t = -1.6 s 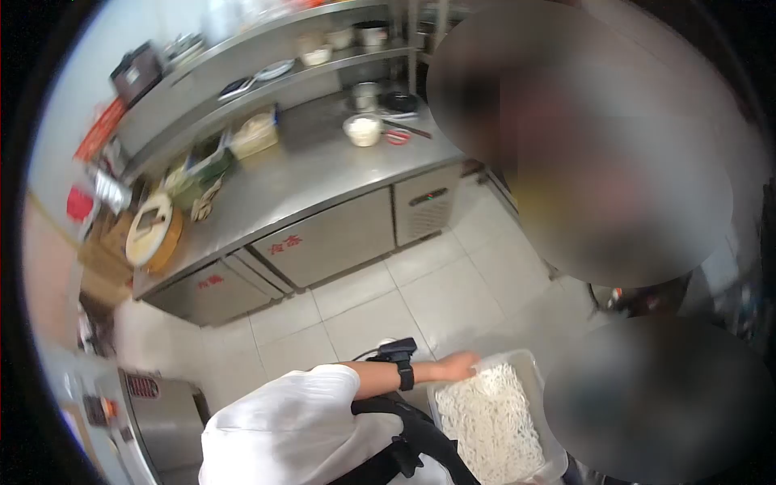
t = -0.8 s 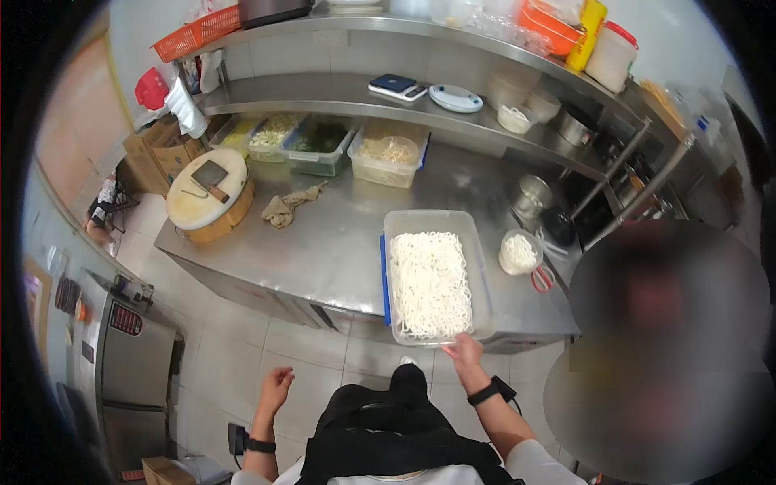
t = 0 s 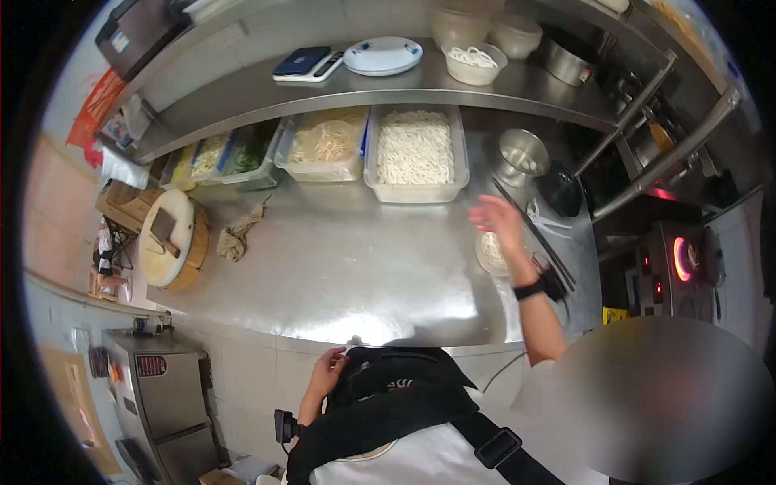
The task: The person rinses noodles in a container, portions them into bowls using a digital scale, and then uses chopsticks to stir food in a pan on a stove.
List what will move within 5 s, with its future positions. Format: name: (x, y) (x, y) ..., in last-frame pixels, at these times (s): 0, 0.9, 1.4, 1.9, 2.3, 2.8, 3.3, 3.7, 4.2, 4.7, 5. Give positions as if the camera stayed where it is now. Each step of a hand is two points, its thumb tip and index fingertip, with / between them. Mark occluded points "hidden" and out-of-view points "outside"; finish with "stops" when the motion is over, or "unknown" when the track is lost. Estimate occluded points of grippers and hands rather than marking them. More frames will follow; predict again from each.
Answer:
small clear bowl of white noodles: (473, 63) (473, 63) (473, 63) (473, 63) (473, 63) (473, 63) (428, 86) (409, 163) (380, 174) hidden hidden
left hand: (343, 362)/(344, 351) (302, 424)/(302, 425) (262, 406)/(265, 402) unknown
right hand: (487, 206)/(482, 200) (440, 304)/(451, 289) (74, 148)/(78, 151) unknown

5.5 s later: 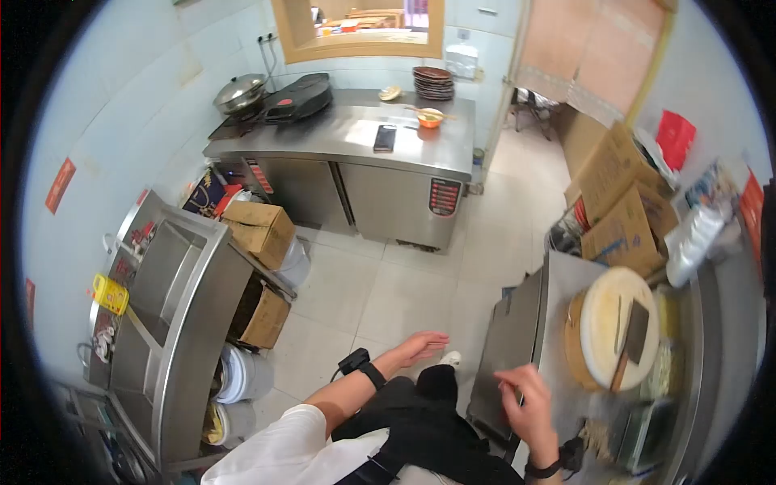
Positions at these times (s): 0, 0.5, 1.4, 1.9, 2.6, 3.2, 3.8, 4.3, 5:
orange paper bowl of food: (429, 119) (429, 119) (429, 117) (470, 117) (585, 238) (628, 334) (683, 386) (675, 418) (673, 422)
light wooden chopsticks: (428, 113) (428, 113) (430, 113) (498, 85) (608, 286) (618, 434) outside outside outside
left hand: (438, 337)/(445, 339) (468, 226)/(472, 227) (425, 117)/(423, 120) (458, 113)/(460, 114) (575, 215)/(591, 228) (633, 306)/(632, 326) (684, 356)/(673, 384) (673, 399)/(669, 410) (685, 395)/(659, 413)
right hand: (507, 391)/(504, 379) (517, 304)/(514, 301) (448, 116)/(446, 118) (523, 92)/(515, 100) (640, 285)/(616, 290) (653, 457)/(637, 446) unknown

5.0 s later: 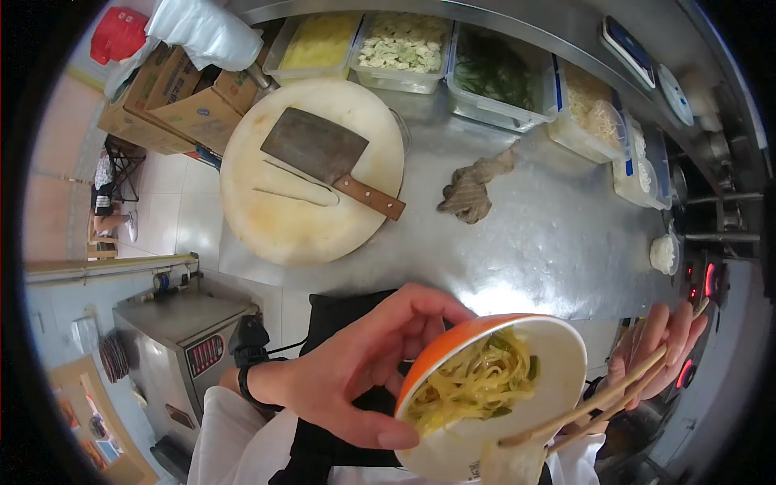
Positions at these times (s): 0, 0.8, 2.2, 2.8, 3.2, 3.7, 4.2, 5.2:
orange paper bowl of food: (491, 398) (474, 380) (468, 349) (471, 354) (452, 392) (455, 375) (509, 229) (566, 4)
light wooden chopsticks: (606, 396) (575, 418) (604, 366) (595, 372) (597, 428) (652, 387) (605, 226) hidden
left hand: (409, 452)/(455, 313) (385, 421)/(435, 294) (379, 374)/(419, 264) (385, 385)/(424, 269) (350, 412)/(425, 289) (320, 404)/(425, 274) (446, 187)/(467, 157) (391, 290)/(400, 265)
right hand: (697, 318)/(672, 345) (676, 449)/(655, 455) (709, 365)/(670, 358) (692, 393)/(647, 376) (711, 361)/(673, 380) (746, 316)/(717, 352) (590, 189)/(546, 160) outside

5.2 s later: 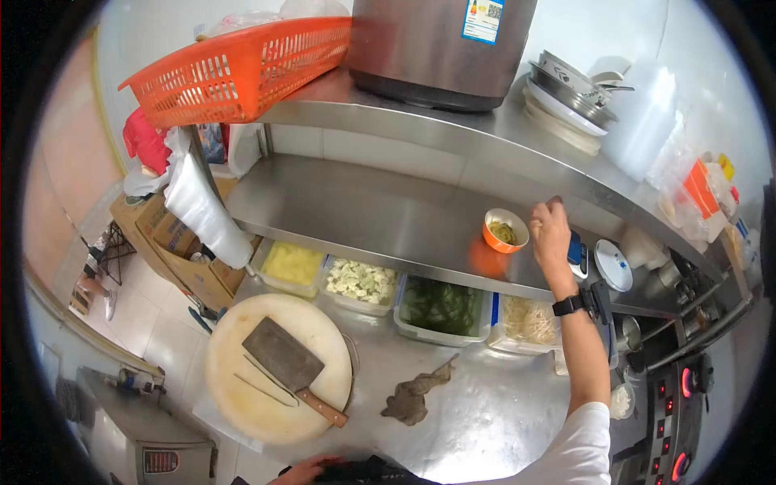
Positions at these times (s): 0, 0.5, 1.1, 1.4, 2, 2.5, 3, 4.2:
left hand: (332, 473)/(341, 457) outside/(343, 484) (416, 450)/(422, 435) (414, 400)/(410, 386) (514, 471)/(519, 457) (602, 472)/(610, 466) (635, 417)/(637, 412) (649, 466)/(648, 465)
right hand: (537, 215)/(540, 210) (506, 247)/(507, 228) (468, 475)/(464, 469) outside outside outside outside unknown

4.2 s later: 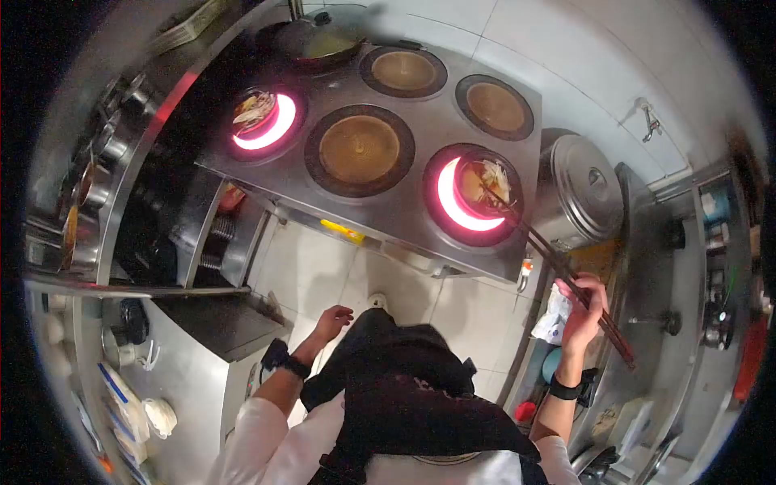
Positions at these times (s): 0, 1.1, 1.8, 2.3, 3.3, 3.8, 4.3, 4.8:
long dark cooking chopsticks: (560, 274) (592, 169) (586, 168) (605, 166) (604, 167) (589, 178) (596, 177) (599, 177)
left hand: (346, 319)/(349, 312) (403, 351)/(403, 344) (398, 347)/(398, 342) stops
right hand: (599, 290)/(578, 283) (577, 165)/(568, 177) (558, 160)/(551, 171) (587, 159)/(580, 173) (589, 160)/(582, 173) (560, 173)/(554, 188) (574, 172)/(570, 186) (570, 174)/(568, 190)

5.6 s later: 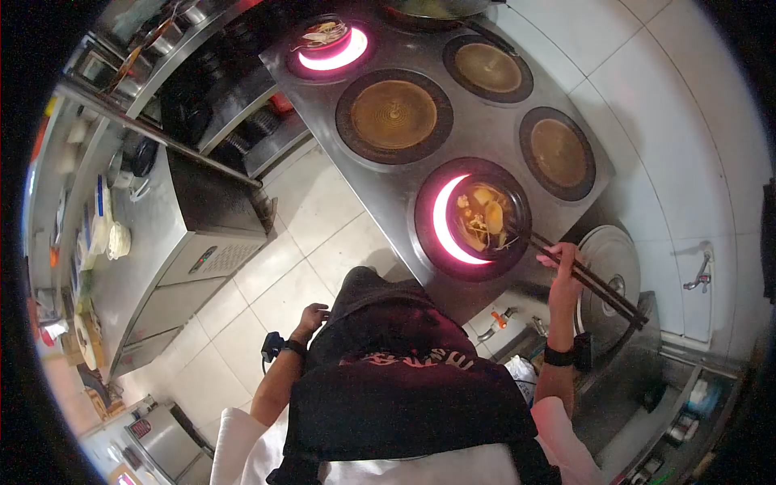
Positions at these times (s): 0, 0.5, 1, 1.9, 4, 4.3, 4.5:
long dark cooking chopsticks: (575, 273) (583, 287) (565, 274) (591, 270) hidden hidden (272, 89)
right hand: (569, 247)/(555, 255) (591, 262)/(570, 271) (551, 244)/(536, 253) (579, 241)/(564, 253) unknown

